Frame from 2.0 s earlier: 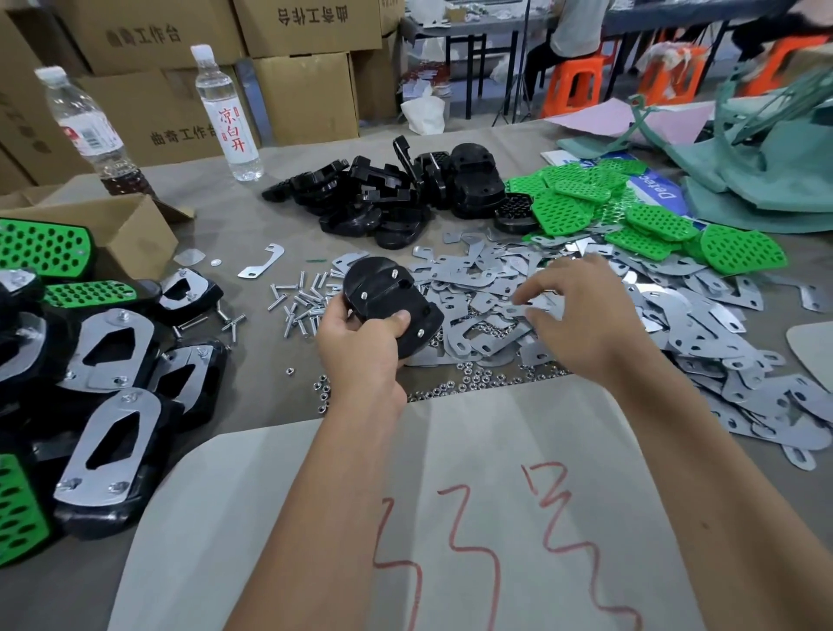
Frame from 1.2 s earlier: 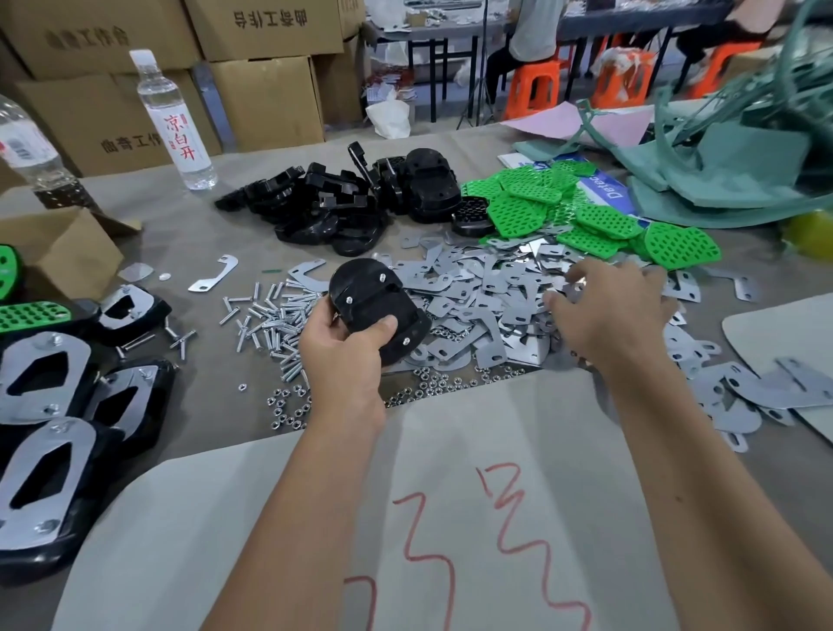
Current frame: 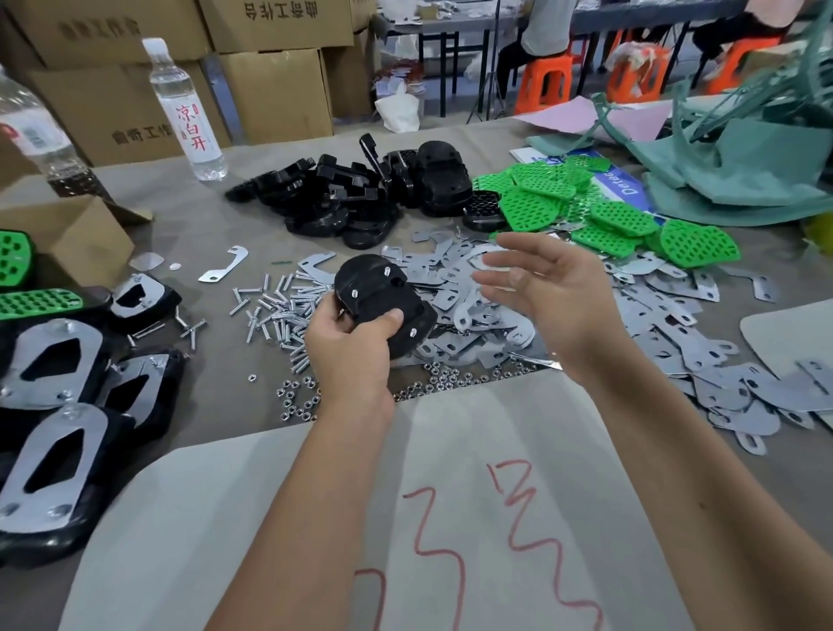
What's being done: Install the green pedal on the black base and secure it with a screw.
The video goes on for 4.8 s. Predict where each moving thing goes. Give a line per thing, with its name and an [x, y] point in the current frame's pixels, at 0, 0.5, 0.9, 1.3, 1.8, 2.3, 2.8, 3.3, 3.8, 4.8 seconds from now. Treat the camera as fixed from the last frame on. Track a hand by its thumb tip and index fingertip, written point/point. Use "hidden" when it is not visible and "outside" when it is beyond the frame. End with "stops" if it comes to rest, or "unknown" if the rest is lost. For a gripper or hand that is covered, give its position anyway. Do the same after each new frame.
black pedal base: [384, 303] [490, 297] [550, 297] [479, 301] [380, 312] [370, 300] [380, 302] [391, 307] [394, 302] [400, 306]
hook-shaped metal plate: hidden hidden hidden [602, 260] [443, 248] [391, 302] [397, 307] [407, 309] [409, 304] [420, 306]
curved metal plate: [450, 331] [381, 342] [381, 342] [381, 342] hidden hidden hidden hidden hidden hidden
left hand: [404, 316]/[380, 285] [502, 316]/[492, 280] [562, 318]/[555, 285] [491, 320]/[480, 287] [397, 330]/[384, 294] [394, 326]/[382, 295] [392, 329]/[382, 289] [410, 336]/[396, 290] [421, 326]/[401, 284] [430, 329]/[411, 279]
right hand: [521, 279]/[501, 250] [718, 317]/[732, 320] [680, 327]/[703, 320] [591, 275]/[617, 301] [440, 271]/[423, 244] [400, 306]/[406, 285] [401, 311]/[420, 329] [410, 305]/[425, 326] [413, 296]/[426, 322] [425, 290]/[437, 326]

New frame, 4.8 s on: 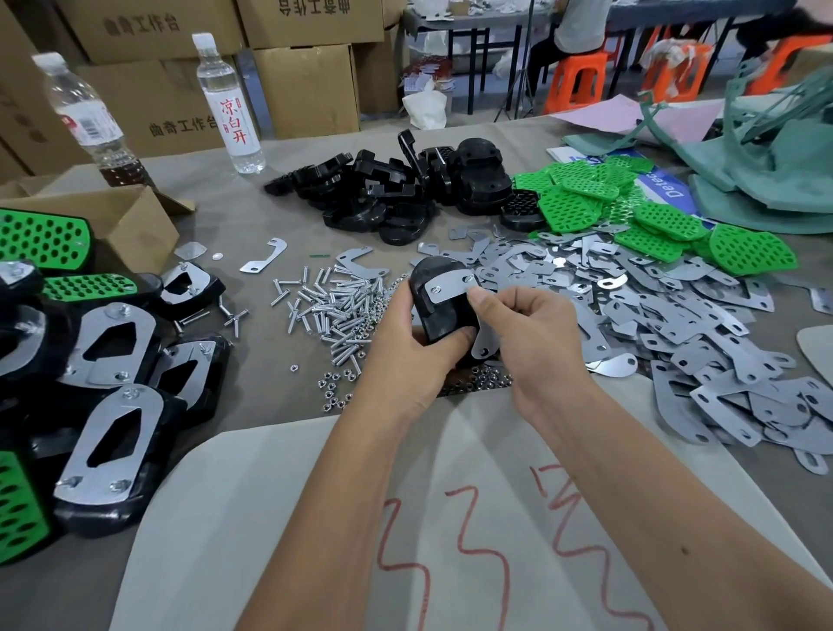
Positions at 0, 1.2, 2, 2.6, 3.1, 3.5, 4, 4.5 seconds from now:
black pedal base: [444, 303] [440, 307] [427, 295] [418, 293] [423, 296] [445, 300] [444, 305] [446, 307]
hook-shaped metal plate: [465, 304] [454, 299] [444, 296] [438, 297] [441, 300] [461, 298] stops
left hand: [473, 328]/[457, 277] [454, 316]/[446, 289] [438, 303]/[430, 272] [430, 302]/[414, 280] [444, 307]/[425, 286] [463, 313]/[450, 280] [455, 310]/[445, 274] [467, 312]/[453, 282]
right hand: [469, 288]/[483, 325] [463, 285]/[462, 322] [461, 282]/[465, 327] [453, 284]/[460, 335] [447, 294]/[451, 326] [466, 281]/[466, 322] [464, 287]/[469, 324] [470, 282]/[484, 321]

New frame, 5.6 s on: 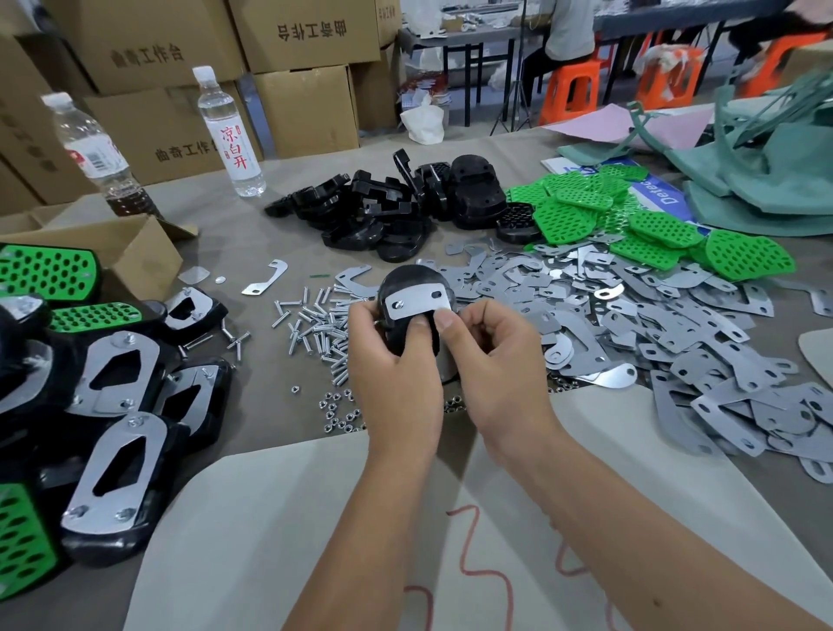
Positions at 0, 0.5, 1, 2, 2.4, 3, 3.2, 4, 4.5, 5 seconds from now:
black pedal base: [418, 316] [409, 320] [406, 325] [396, 329] [399, 329] [401, 334] [400, 334] [414, 326] [393, 326] [402, 328]
hook-shaped metal plate: [431, 317] [424, 319] [424, 324] [413, 334] [419, 337] [421, 341] [420, 340] [429, 325] [424, 322] [417, 329]
left hand: [423, 311]/[409, 305] [410, 319]/[391, 316] [407, 323]/[386, 323] [410, 298]/[382, 318] [418, 299]/[390, 307] [421, 302]/[402, 309] [413, 291]/[393, 312] [418, 326]/[403, 315] [401, 320]/[379, 315] [407, 327]/[389, 316]
right hand: [439, 312]/[452, 346] [434, 317]/[442, 347] [429, 324]/[441, 354] [415, 334]/[442, 363] [427, 314]/[434, 332] [421, 323]/[428, 331] [418, 325]/[421, 325] [435, 320]/[453, 319] [428, 325]/[433, 338] [425, 331]/[430, 341]

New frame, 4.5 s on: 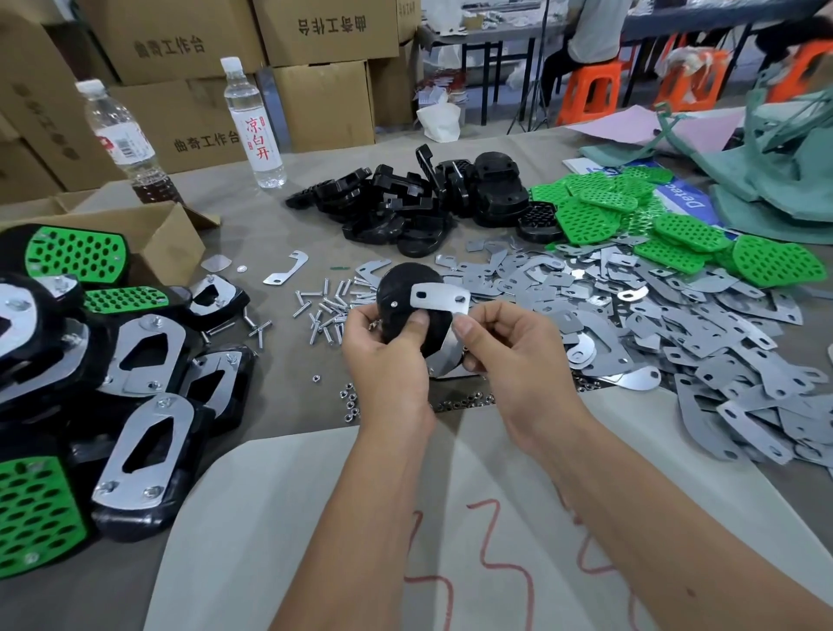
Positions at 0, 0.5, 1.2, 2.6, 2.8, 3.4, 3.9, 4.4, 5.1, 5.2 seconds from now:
black pedal base: [416, 319] [426, 322] [428, 321] [440, 323] [439, 323] [427, 313] [425, 313] [499, 291] [586, 250] [580, 255]
hook-shaped metal plate: [449, 316] [441, 323] [445, 322] [453, 324] [452, 325] [440, 309] [440, 306] [512, 285] [598, 247] [592, 251]
left hand: [423, 314]/[402, 308] [429, 321]/[413, 309] [430, 321]/[415, 305] [444, 307]/[433, 309] [443, 306]/[435, 310] [429, 295]/[425, 302] [421, 294]/[421, 305] [487, 277]/[493, 289] [504, 336]/[510, 336] [505, 339]/[503, 347]
right hand: [452, 320]/[458, 332] [449, 325]/[455, 335] [448, 324]/[458, 336] [457, 313]/[460, 309] [459, 310]/[462, 313] [444, 343]/[456, 368] [440, 330]/[465, 373] [508, 285]/[491, 297] [593, 251]/[583, 251] [588, 254]/[576, 253]

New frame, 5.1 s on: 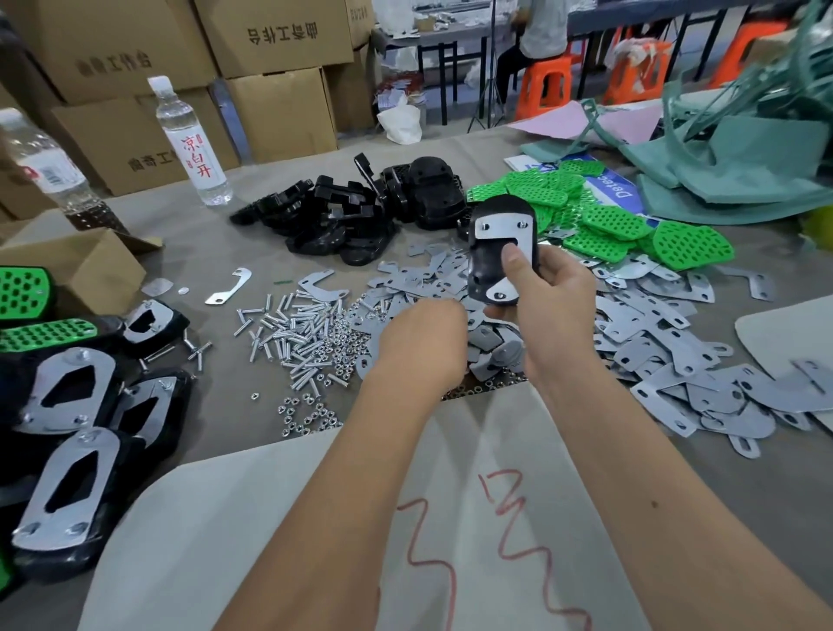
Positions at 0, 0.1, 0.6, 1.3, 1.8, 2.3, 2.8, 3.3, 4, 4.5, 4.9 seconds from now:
black pedal base: [502, 250] [498, 254] [397, 316] [395, 317] [393, 322] [374, 311] [296, 326] [311, 335] [375, 351] [372, 352] [378, 348]
hook-shaped metal plate: [513, 246] [508, 250] [407, 311] [405, 314] [403, 318] [384, 305] [307, 320] [325, 328] [386, 350] stops
hook-shaped metal plate: hidden hidden [378, 319] [382, 327] [377, 330] [362, 318] [287, 330] [303, 338] [362, 355] [359, 357] [366, 354]
left hand: [440, 337]/[442, 337] [440, 340]/[436, 348] [375, 332]/[364, 329] [379, 338]/[367, 343] [379, 331]/[367, 346] [361, 317]/[361, 312] [292, 323]/[273, 325] [307, 328]/[289, 324] [372, 336]/[354, 333] [369, 337]/[381, 326] [377, 334]/[387, 320]
right hand: [509, 250]/[500, 251] [505, 253]/[494, 253] [416, 310]/[402, 323] [410, 309]/[399, 330] [408, 317]/[398, 333] [391, 308]/[369, 315] [356, 412]/[353, 417] [362, 388]/[364, 396] [385, 326]/[388, 316] stops

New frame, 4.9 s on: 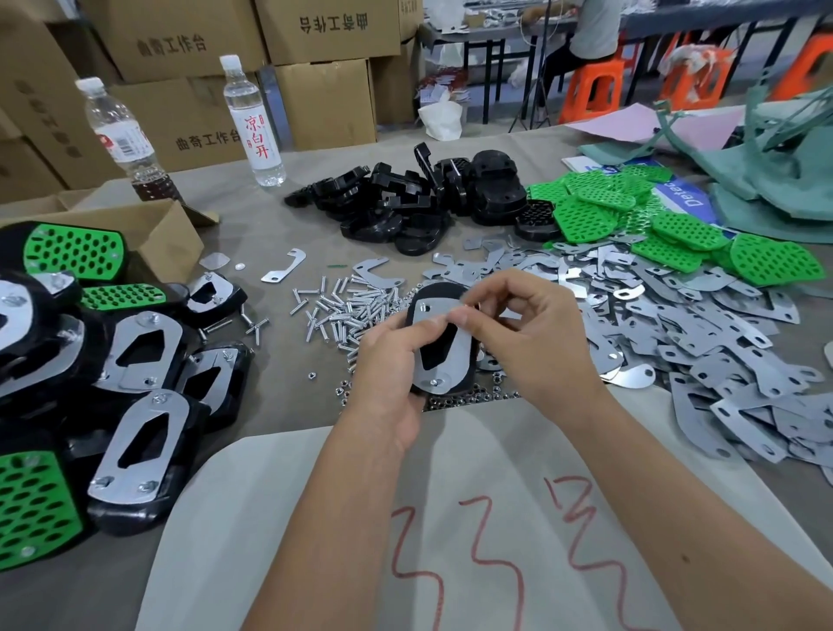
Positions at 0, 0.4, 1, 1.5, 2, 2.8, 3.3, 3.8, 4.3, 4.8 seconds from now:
black pedal base: [441, 338] [446, 342] [424, 337] [421, 337] [390, 329] [444, 371] [448, 374] [446, 367] [443, 367] [438, 356]
hook-shaped metal plate: [453, 341] [459, 342] [438, 336] [434, 335] [403, 326] [459, 373] [462, 375] [460, 370] [457, 367] [453, 355]
hook-shaped metal plate: [428, 343] [434, 344] [414, 342] [410, 341] [380, 334] [428, 368] [432, 370] [430, 363] [427, 361] [424, 350]
left hand: [442, 325]/[452, 311] [452, 321]/[457, 313] [429, 319]/[433, 312] [424, 319]/[426, 312] [392, 313]/[389, 303] [441, 341]/[448, 336] [446, 347]/[467, 338] [445, 342]/[463, 325] [443, 339]/[461, 324] [433, 330]/[442, 318]
right hand: [453, 312]/[462, 309] [456, 312]/[474, 311] [496, 274]/[488, 342] [483, 276]/[476, 358] [468, 374]/[472, 374] [456, 330]/[451, 329] [462, 334]/[451, 333] [455, 333]/[449, 319] [452, 334]/[466, 335] [484, 288]/[475, 327]

